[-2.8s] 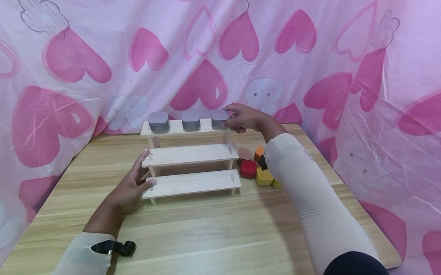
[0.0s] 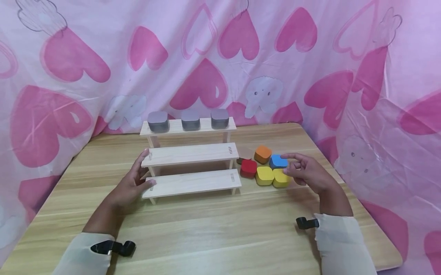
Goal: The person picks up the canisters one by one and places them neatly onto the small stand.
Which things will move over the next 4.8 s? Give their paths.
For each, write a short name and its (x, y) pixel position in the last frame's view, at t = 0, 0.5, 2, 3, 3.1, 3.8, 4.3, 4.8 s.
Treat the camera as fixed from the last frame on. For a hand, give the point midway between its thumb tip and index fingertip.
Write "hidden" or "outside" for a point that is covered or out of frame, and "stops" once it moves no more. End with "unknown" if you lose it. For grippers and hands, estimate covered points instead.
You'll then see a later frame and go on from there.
yellow square canister: (280, 178) (280, 178) (280, 178) (280, 179) (281, 179) (283, 179) (288, 170) (288, 162)
right hand: (283, 165) (287, 172) (286, 178) (284, 178) (284, 178) (287, 179) (294, 170) (293, 161)

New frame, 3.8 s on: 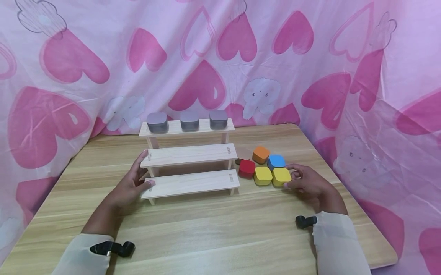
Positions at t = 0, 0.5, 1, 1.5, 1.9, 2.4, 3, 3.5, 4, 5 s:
yellow square canister: (281, 177) (287, 169) (286, 160) (280, 152) (266, 144) (241, 140) (209, 138) (178, 150) (160, 152) (158, 151)
right hand: (285, 178) (292, 170) (290, 161) (283, 153) (268, 145) (243, 141) (211, 140) (179, 155) (161, 156) (158, 153)

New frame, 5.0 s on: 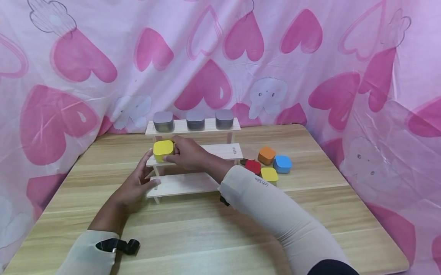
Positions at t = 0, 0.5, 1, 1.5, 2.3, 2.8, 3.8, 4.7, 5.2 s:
right hand: (163, 152) (162, 151) (161, 151) (177, 155) (207, 155) (237, 161) (271, 170) (271, 174) (269, 176)

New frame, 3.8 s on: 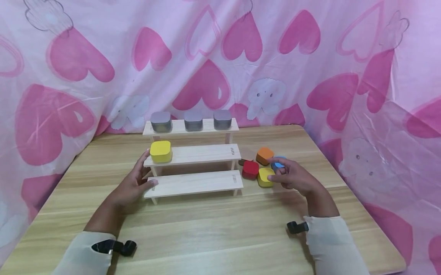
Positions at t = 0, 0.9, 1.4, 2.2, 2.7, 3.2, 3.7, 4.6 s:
yellow square canister: (265, 177) (265, 177) (267, 177) (267, 177) (270, 174) (270, 167) (264, 158) (231, 145)
right hand: (269, 171) (269, 175) (267, 177) (267, 178) (271, 176) (272, 170) (264, 161) (231, 147)

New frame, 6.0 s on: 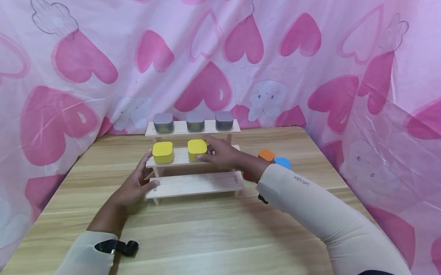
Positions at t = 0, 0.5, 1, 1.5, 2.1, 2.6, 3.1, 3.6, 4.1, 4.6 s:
right hand: (197, 151) (197, 152) (197, 153) (197, 152) (204, 151) (220, 152) (241, 151) (253, 153) (253, 161) (253, 166)

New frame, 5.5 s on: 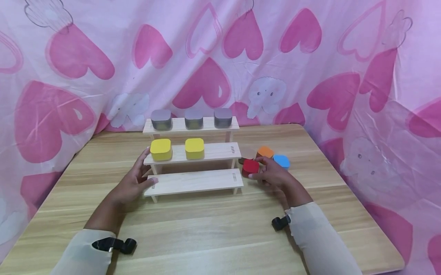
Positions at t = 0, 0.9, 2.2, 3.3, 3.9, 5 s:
red square canister: (250, 168) (251, 168) (254, 164) (255, 148) (243, 140) (225, 147)
right hand: (252, 170) (251, 171) (255, 167) (256, 149) (244, 144) (228, 150)

